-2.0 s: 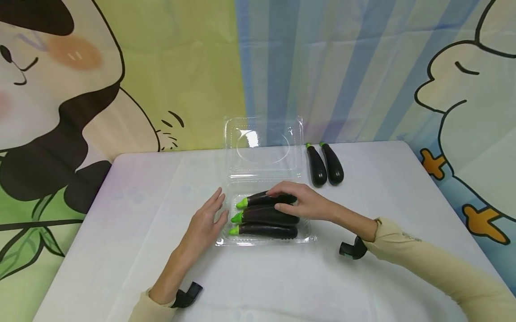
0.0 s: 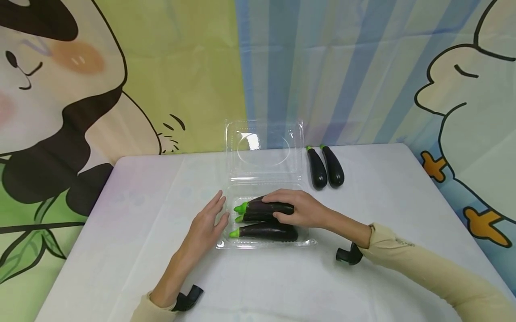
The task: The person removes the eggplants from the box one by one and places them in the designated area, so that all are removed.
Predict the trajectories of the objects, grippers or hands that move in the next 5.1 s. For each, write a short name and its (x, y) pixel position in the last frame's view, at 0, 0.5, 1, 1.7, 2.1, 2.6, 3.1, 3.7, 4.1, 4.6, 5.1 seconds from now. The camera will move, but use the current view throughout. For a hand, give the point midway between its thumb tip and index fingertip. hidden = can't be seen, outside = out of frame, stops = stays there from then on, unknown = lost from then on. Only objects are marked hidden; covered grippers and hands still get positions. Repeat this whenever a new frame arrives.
dark purple eggplant: (267, 208) (271, 200) (276, 195) (286, 183) (295, 177) (314, 167) (332, 161) (346, 157) (352, 157) (356, 159) (355, 161)
right hand: (266, 209) (271, 202) (278, 197) (285, 184) (296, 178) (313, 168) (331, 162) (347, 155) (355, 153) (356, 155) (353, 157)

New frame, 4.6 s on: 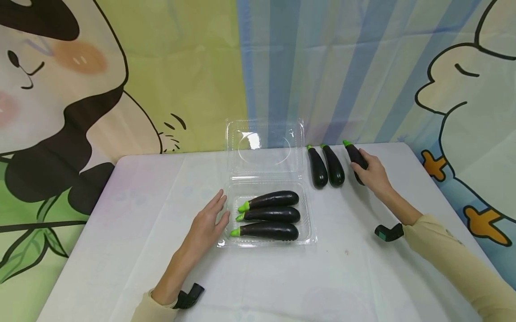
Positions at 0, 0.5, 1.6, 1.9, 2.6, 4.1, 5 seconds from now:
right hand: (356, 155) (354, 156) (347, 154) (347, 154) (351, 149) (264, 227) (255, 228)

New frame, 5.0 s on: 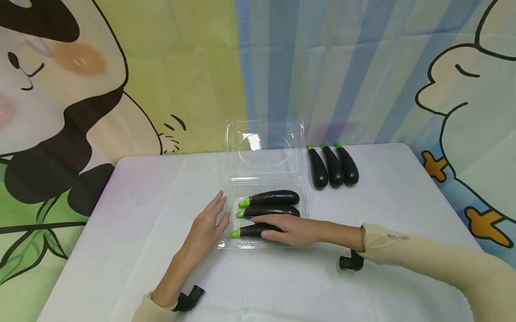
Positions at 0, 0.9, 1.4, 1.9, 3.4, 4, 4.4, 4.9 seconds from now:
dark purple eggplant: (265, 231) (264, 233) (264, 233) (262, 229) (296, 184) (312, 175) (322, 174) (331, 182)
right hand: (255, 229) (253, 235) (254, 236) (254, 231) (294, 181) (313, 169) (322, 173) (329, 180)

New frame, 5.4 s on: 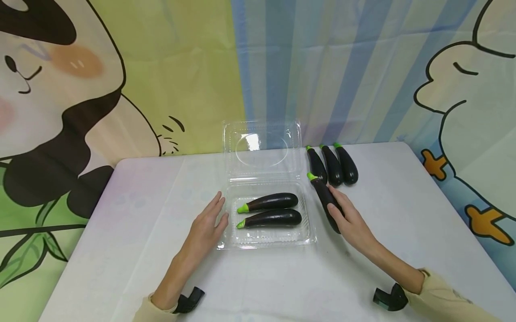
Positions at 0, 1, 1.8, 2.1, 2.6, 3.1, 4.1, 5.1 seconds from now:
dark purple eggplant: (327, 200) (330, 214) (326, 218) (324, 220) (314, 222) stops
right hand: (328, 195) (330, 211) (322, 215) (321, 215) (315, 206) (286, 223) (263, 217) (263, 224)

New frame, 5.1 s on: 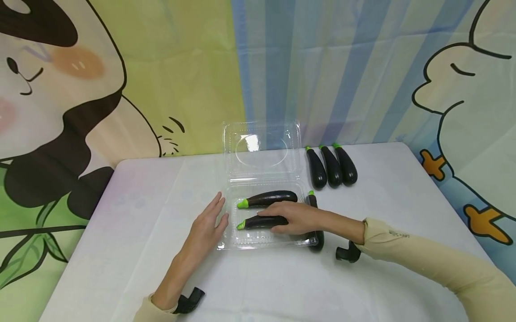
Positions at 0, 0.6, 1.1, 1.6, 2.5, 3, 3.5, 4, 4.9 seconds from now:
dark purple eggplant: (269, 222) (270, 222) (274, 203) (298, 194) (322, 191) (335, 196) (344, 205) (344, 214) (337, 216)
right hand: (263, 224) (264, 222) (273, 206) (297, 197) (324, 190) (336, 193) (345, 200) (344, 206) (335, 211)

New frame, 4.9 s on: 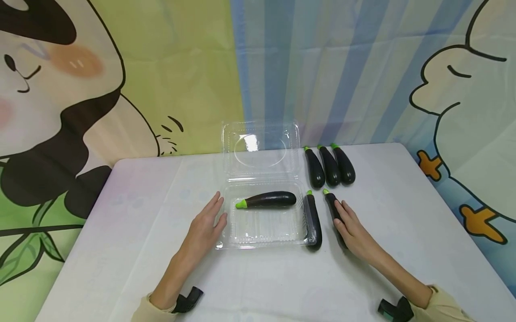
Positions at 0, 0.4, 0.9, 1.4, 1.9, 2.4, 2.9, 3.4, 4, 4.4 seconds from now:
right hand: (334, 211) (334, 210) (334, 202) (324, 200) (310, 203) (287, 206) (271, 211) (260, 205) (255, 205) (256, 201)

